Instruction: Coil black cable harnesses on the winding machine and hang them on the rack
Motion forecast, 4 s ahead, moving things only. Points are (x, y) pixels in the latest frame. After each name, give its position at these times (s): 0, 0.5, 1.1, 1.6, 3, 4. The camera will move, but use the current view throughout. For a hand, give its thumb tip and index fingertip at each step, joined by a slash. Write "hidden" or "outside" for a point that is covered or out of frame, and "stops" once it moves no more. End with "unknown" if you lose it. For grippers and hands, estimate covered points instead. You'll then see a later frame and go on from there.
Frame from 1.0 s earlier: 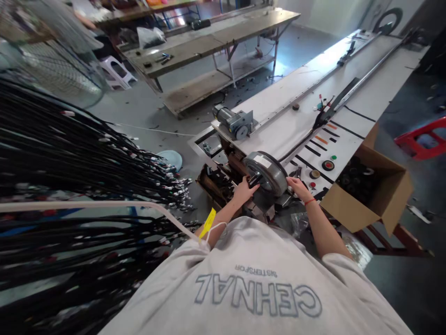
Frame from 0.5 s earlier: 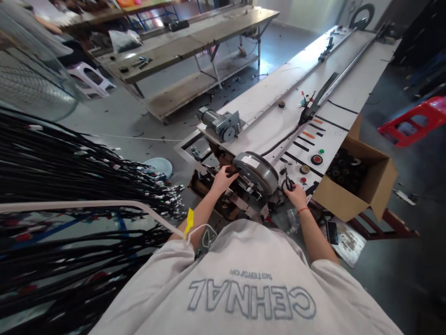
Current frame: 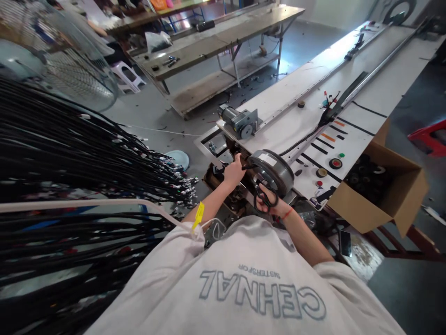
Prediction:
black scissors: (264, 195) (305, 199) (302, 180) stops
black cable harness: (246, 167) (254, 187) (259, 182) (248, 192) (257, 179) (250, 196)
left hand: (245, 167)/(240, 158) (256, 180)/(260, 175) (260, 184)/(263, 179) (254, 194)/(249, 197) (256, 180)/(254, 189) (246, 205)/(244, 211)
right hand: (259, 182)/(259, 202) (298, 193)/(301, 206) (330, 160)/(339, 158) (329, 161)/(340, 157) (259, 182)/(260, 183) unknown

